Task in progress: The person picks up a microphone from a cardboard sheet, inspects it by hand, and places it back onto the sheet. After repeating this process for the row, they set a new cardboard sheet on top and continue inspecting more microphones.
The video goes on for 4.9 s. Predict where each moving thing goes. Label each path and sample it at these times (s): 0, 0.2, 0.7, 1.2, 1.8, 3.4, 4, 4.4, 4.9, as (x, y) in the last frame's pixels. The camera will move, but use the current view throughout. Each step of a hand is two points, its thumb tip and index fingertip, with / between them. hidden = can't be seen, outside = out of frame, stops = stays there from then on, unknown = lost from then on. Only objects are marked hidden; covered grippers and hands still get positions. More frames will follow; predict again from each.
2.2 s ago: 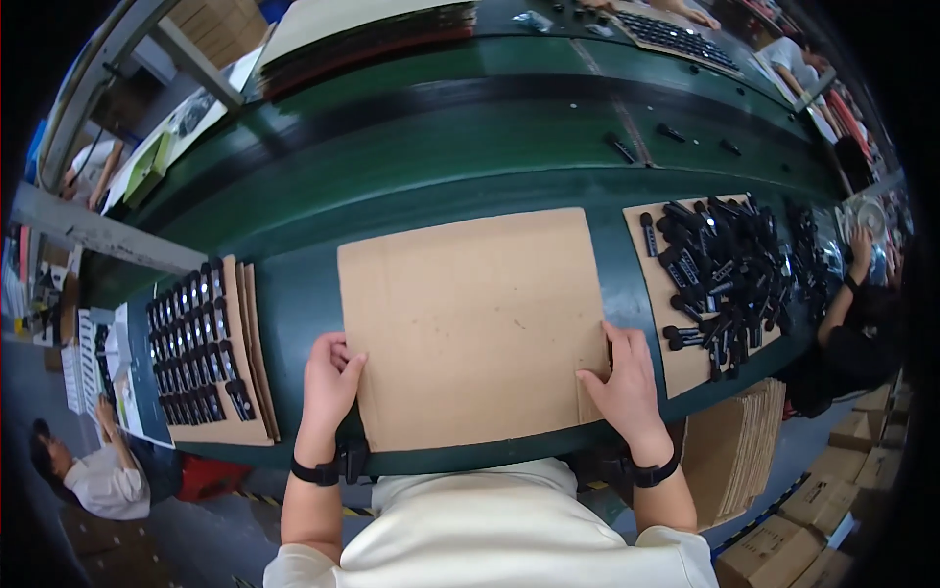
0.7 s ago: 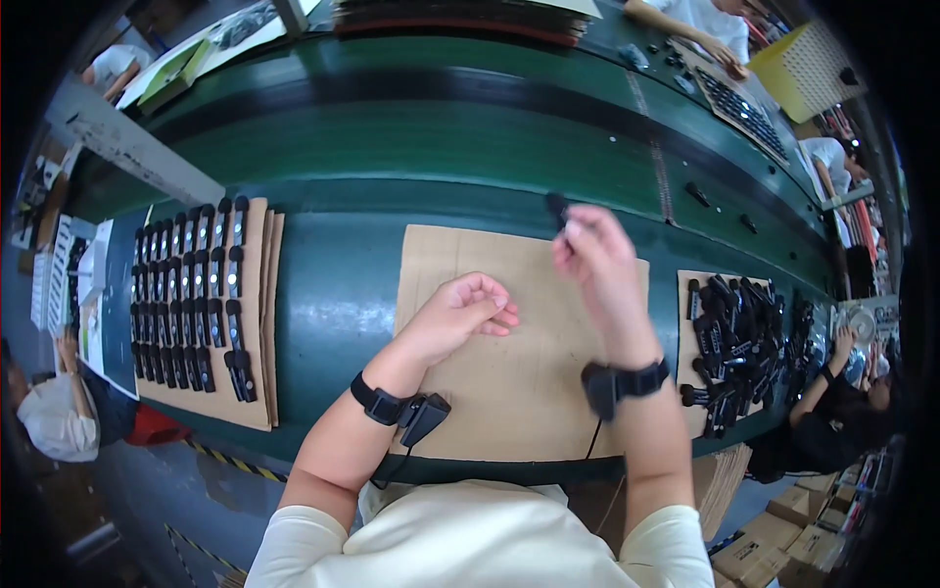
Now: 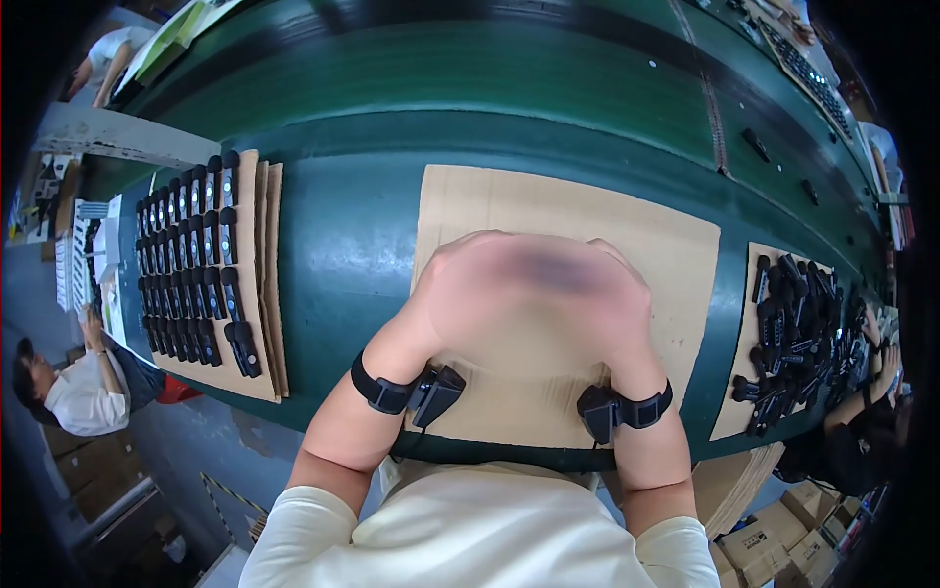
small black microphone: (546, 269) (546, 270) (546, 273) (541, 276) (531, 275) (444, 195) stops
small black microphone: (755, 144) (755, 144) (755, 144) (755, 144) (755, 144) (755, 144) (755, 144) (562, 71) (544, 77)
left hand: (528, 287)/(534, 254) (532, 285)/(536, 251) (526, 284)/(537, 255) (536, 289)/(537, 257) (532, 287)/(533, 262) (441, 172)/(439, 160) (472, 112)/(459, 105) (588, 59)/(576, 55) (581, 89)/(575, 70)
right hand: (551, 287)/(553, 256) (549, 288)/(552, 254) (554, 288)/(558, 254) (553, 289)/(556, 262) (550, 289)/(555, 266) (544, 263)/(544, 241) (545, 261)/(545, 239) (571, 236)/(571, 218) (570, 232)/(572, 215)

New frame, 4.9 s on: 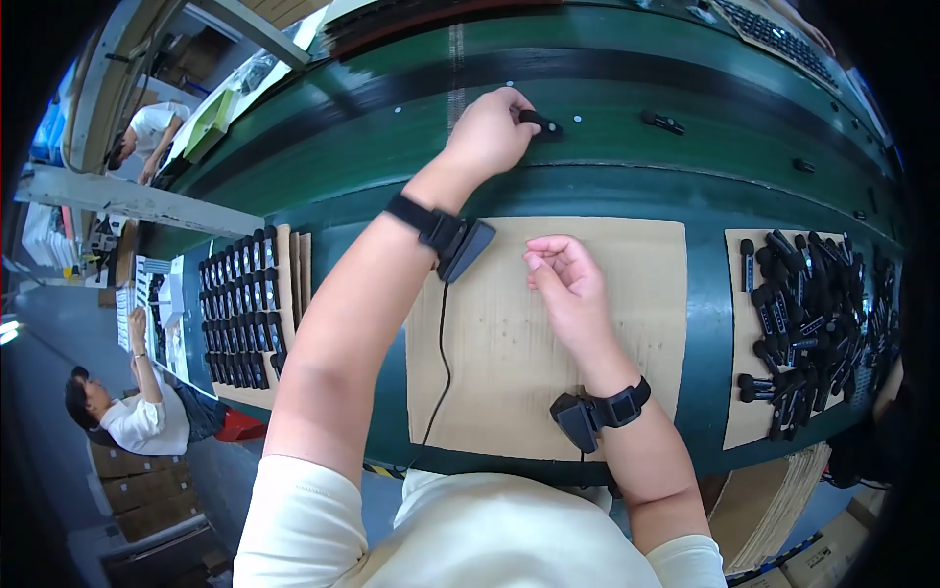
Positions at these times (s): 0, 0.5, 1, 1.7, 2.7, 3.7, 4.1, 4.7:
small black microphone: (538, 123) (484, 298) (468, 307) (466, 307) (484, 299) (452, 244) stops
small black microphone: (662, 123) (662, 123) (662, 123) (662, 123) (662, 123) (662, 123) (483, 120) (460, 323)
left hand: (531, 133)/(523, 117) (482, 313)/(476, 282) (480, 323)/(471, 293) (482, 324)/(478, 300) (462, 310)/(469, 296) (469, 316)/(467, 300) (473, 316)/(469, 302) (473, 331)/(473, 293)
right hand: (530, 260)/(530, 245) (509, 303)/(503, 275) (509, 322)/(505, 292) (504, 329)/(502, 305) (518, 282)/(516, 261) (493, 178)/(498, 164) (511, 126)/(517, 108) (498, 335)/(496, 309)

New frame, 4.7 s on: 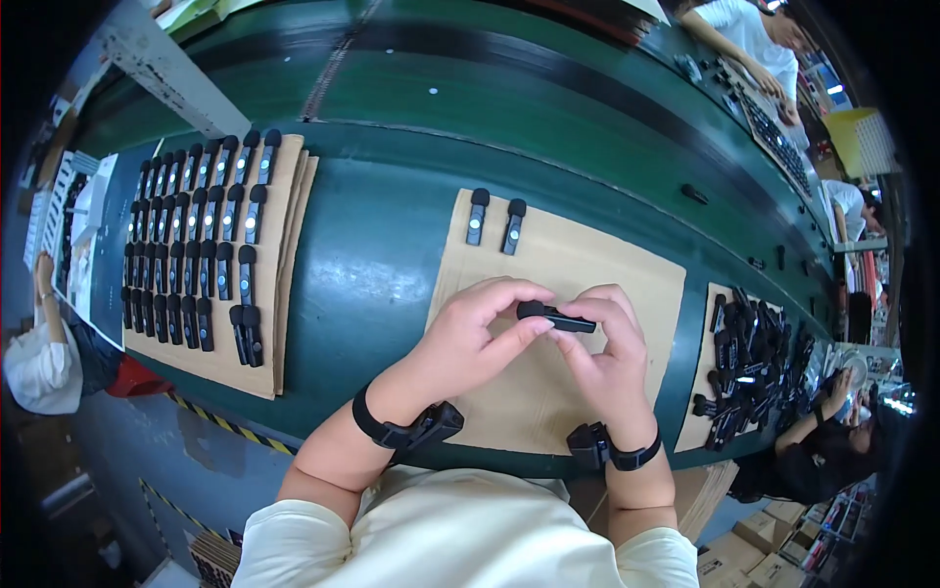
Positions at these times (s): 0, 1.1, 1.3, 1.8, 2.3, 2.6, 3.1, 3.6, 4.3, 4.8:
small black microphone: (555, 316) (552, 338) (555, 332) (549, 322) (541, 238) stops
small black microphone: (693, 193) (693, 193) (693, 193) (693, 193) (693, 193) (693, 193) (607, 147) (566, 222) (549, 332) (548, 330)
left hand: (538, 323)/(544, 285) (539, 359)/(545, 325) (542, 343)/(539, 308) (536, 329)/(549, 309) (524, 312)/(525, 282) (525, 312)/(525, 284) (524, 314)/(525, 288) (524, 302)/(525, 269) (535, 347)/(545, 315) (537, 345)/(545, 316)
right hand: (554, 331)/(566, 307) (559, 355)/(572, 332) (556, 354)/(575, 332) (556, 326)/(564, 292) (547, 228)/(547, 212) (546, 220)/(550, 208) (600, 155)/(605, 141) (582, 239)/(579, 211) (556, 352)/(571, 317) (556, 348)/(572, 323)

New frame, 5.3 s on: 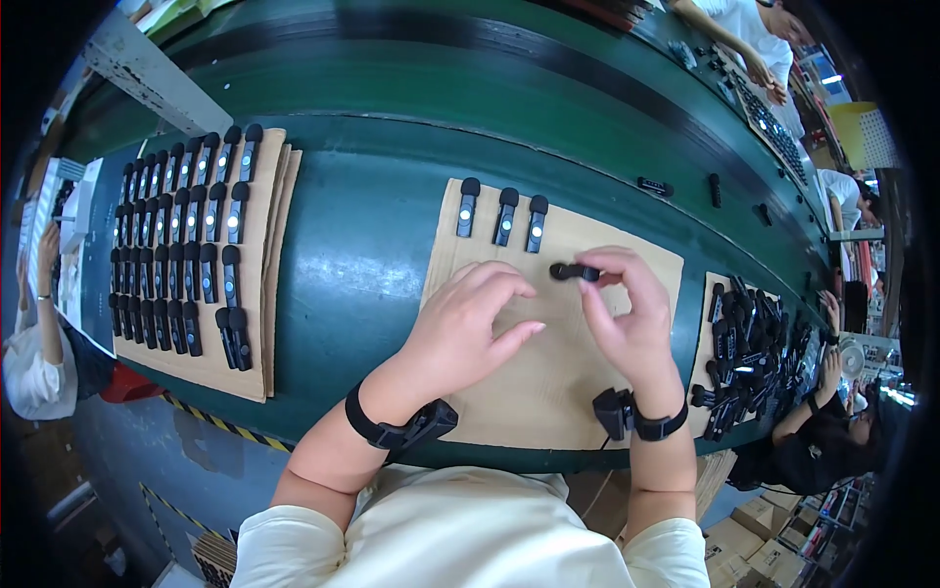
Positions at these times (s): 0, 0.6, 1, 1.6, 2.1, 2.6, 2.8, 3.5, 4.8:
small black microphone: (574, 272) (564, 244) (565, 233) stops
small black microphone: (654, 187) (654, 187) (654, 187) (597, 191) (545, 321) (541, 321) (543, 321) (606, 252) (595, 241)
small black microphone: (714, 190) (714, 190) (714, 190) (714, 190) (714, 190) (714, 190) (714, 190) (714, 190) (587, 116)
left hand: (531, 328)/(530, 296) (525, 333)/(521, 307) (522, 334)/(518, 310) (535, 330)/(524, 308) (537, 330)/(544, 315) (538, 333)/(547, 298) (536, 333)/(548, 302) (528, 329)/(527, 293) (525, 319)/(526, 289)
right hand: (582, 291)/(589, 266) (569, 279)/(569, 260) (597, 230)/(599, 206) (617, 214)/(616, 199) (570, 339)/(580, 313) (557, 335)/(570, 303) (558, 333)/(571, 304) (614, 250)/(616, 226) (594, 137)/(605, 131)

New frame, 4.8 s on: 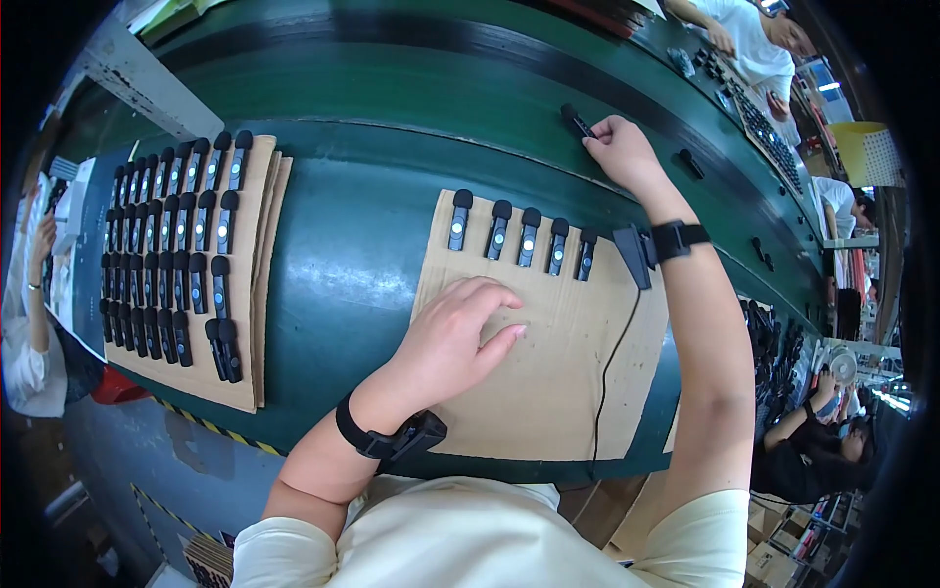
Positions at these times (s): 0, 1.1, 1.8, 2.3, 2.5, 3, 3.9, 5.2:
small black microphone: (579, 125) (563, 383) (559, 367) (614, 294) (612, 269) (607, 262) stops
small black microphone: (690, 163) (690, 163) (690, 163) (690, 163) (690, 163) (690, 163) (592, 111) (565, 383)
left hand: (513, 333)/(514, 303) (531, 371)/(543, 342) (528, 353)/(534, 320) (518, 348)/(520, 319) (515, 348)/(517, 321) unknown
right hand: (585, 144)/(597, 139) (546, 375)/(558, 341) (541, 368)/(561, 336) (609, 284)/(613, 261) (611, 254)/(615, 240) (610, 243)/(615, 233) (606, 130)/(609, 122) (549, 383)/(565, 349)

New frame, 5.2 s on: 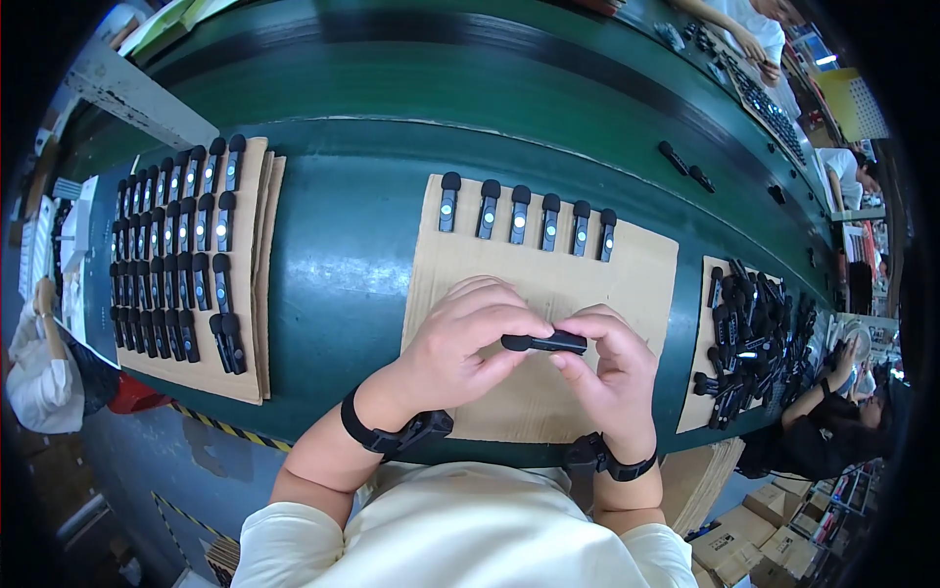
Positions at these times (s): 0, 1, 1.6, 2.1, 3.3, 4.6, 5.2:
small black microphone: (545, 343) (631, 255) (630, 243) stops
small black microphone: (673, 157) (673, 157) (673, 157) (611, 125) (544, 346) (656, 257) (649, 245)
left hand: (530, 353)/(541, 326) (518, 324)/(520, 293) (515, 323)/(515, 295) (513, 321)/(516, 296) (526, 346)/(541, 328) (523, 333)/(535, 303) (516, 323)/(525, 301)
right hand: (550, 359)/(564, 323) (627, 270)/(636, 267) (640, 229)/(653, 231) (623, 142)/(631, 131) (544, 355)/(556, 320) (646, 275)/(663, 260) (646, 257)/(666, 246)

